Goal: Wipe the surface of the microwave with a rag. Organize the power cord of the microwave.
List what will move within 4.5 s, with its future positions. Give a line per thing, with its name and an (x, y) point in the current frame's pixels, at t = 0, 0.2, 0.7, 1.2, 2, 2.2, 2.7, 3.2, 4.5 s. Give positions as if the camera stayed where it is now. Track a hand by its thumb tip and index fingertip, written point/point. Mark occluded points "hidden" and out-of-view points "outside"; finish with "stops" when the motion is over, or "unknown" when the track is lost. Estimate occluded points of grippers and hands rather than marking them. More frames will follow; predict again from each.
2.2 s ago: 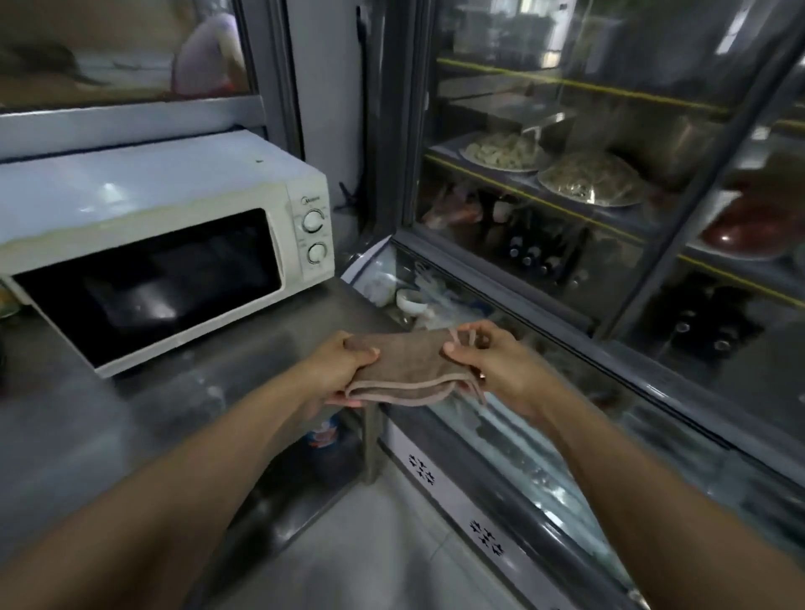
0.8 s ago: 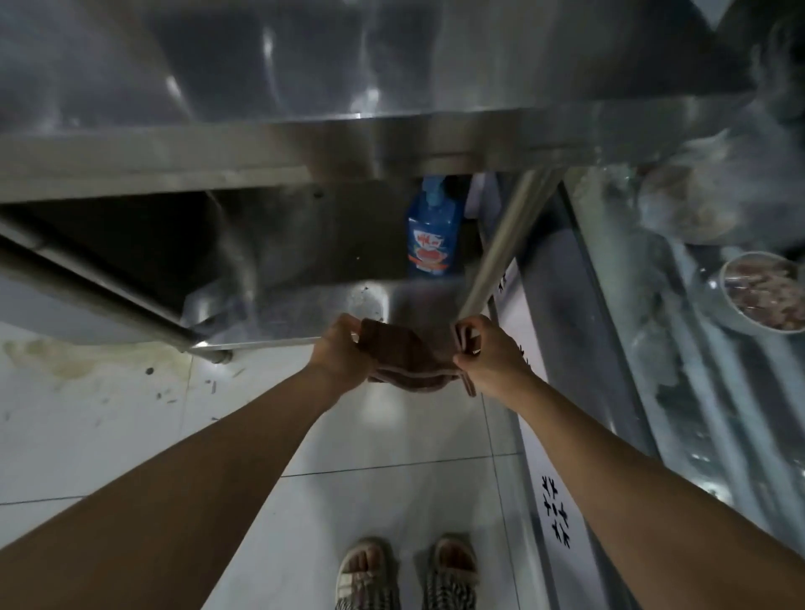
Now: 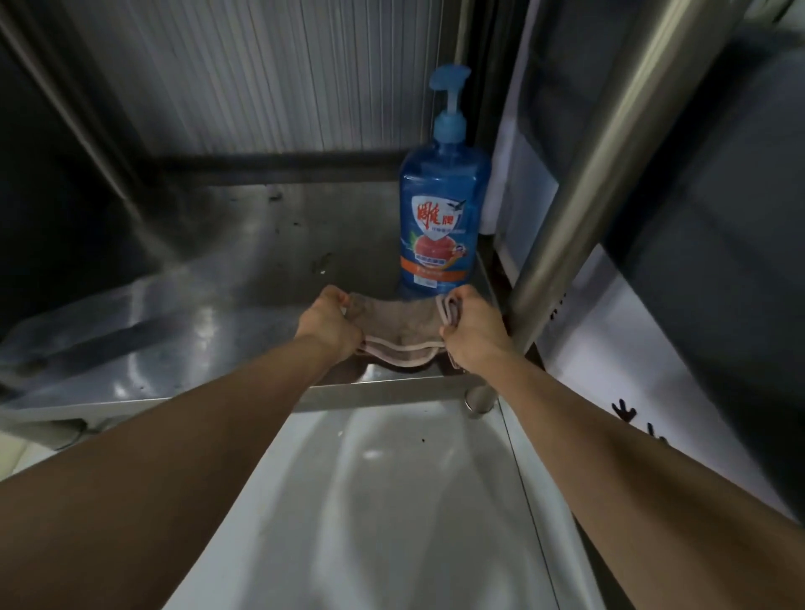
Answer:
brown folded rag: (400, 330) (400, 331) (396, 333) (405, 305) (405, 305) (405, 305) (405, 305) (405, 305) hidden
left hand: (362, 326)/(353, 310) (364, 323)/(357, 312) (358, 341)/(344, 311) (336, 378)/(333, 301) unknown
right hand: (440, 328)/(443, 300) (438, 330)/(441, 301) (427, 359)/(445, 302) (460, 406)/(467, 329) unknown

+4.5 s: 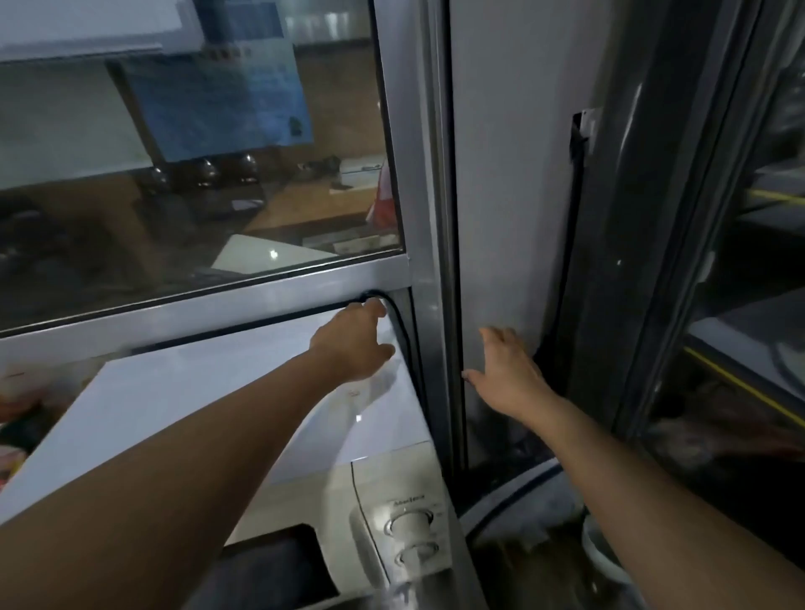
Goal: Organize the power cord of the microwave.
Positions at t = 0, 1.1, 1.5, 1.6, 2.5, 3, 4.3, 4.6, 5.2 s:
black microwave power cord: (396, 314) (398, 315) (420, 315) (430, 305) (458, 256) (477, 224) (556, 67) outside outside
left hand: (392, 345)/(384, 307) (378, 303)/(378, 288) (392, 302)/(391, 283) (397, 297)/(397, 277) (423, 244)/(425, 249) (449, 208)/(450, 209) (468, 54)/(470, 73) (479, 63)/(490, 65) (544, 201)/(529, 171)
right hand: (462, 367)/(479, 332) (409, 372)/(410, 370) (447, 348)/(452, 357) (457, 335)/(461, 343) (472, 289)/(469, 292) (482, 250)/(477, 260) (588, 145)/(591, 159) (660, 43)/(652, 62) outside

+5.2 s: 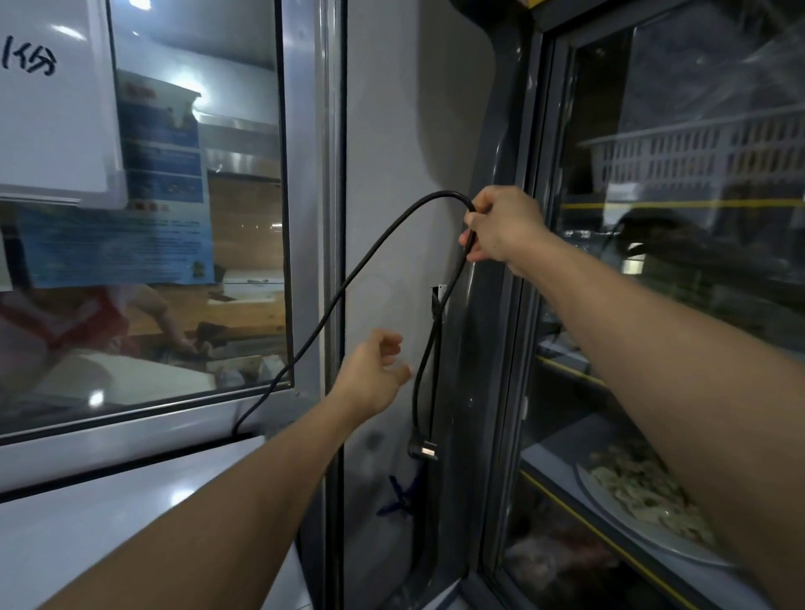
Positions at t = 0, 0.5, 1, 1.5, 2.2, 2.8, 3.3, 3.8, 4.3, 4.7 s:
black microwave power cord: (434, 197) (443, 213) (441, 231) (424, 271) (387, 313) (336, 359) (310, 383) (298, 393) (285, 398) (284, 409)
left hand: (413, 363)/(402, 338) (385, 360)/(379, 365) (360, 336)/(349, 323) (347, 326)/(346, 323) (315, 368)/(314, 371) (292, 384)/(290, 389) (291, 388)/(290, 391) (255, 409)/(258, 402) (227, 417)/(232, 400) (231, 427)/(232, 408)
right hand: (473, 215)/(466, 217) (485, 230)/(479, 232) (491, 247)/(482, 248) (443, 285)/(439, 249) (416, 303)/(412, 303) (353, 351)/(349, 359) (305, 406)/(327, 381) (323, 399)/(325, 401) (311, 415)/(316, 427) (290, 442)/(295, 450)

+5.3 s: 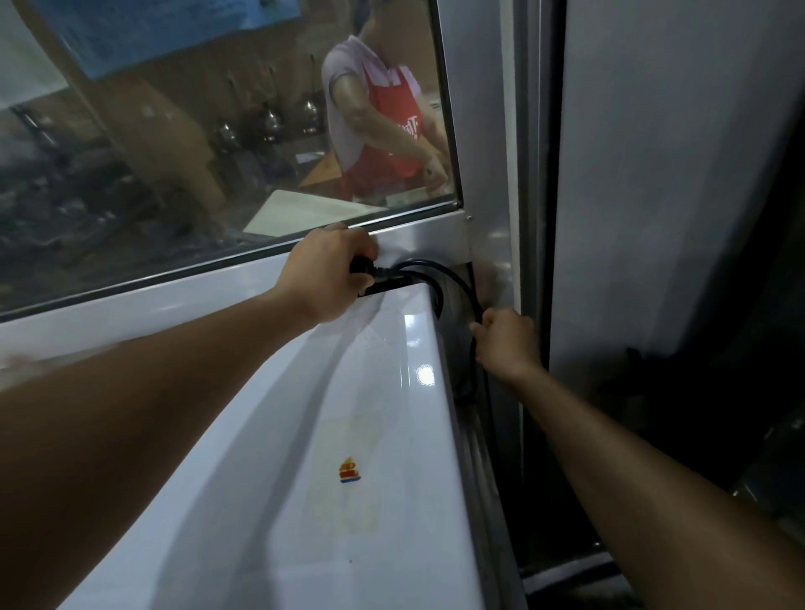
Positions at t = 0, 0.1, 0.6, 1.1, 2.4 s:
left hand: (364, 271)/(372, 254) (361, 269)/(371, 252) (356, 281)/(364, 259) (356, 283)/(361, 261) (339, 296)/(348, 276)
right hand: (474, 319)/(481, 341) (470, 314)/(473, 334) (464, 344)/(456, 348) (457, 348)/(469, 337) (470, 354)/(486, 324)

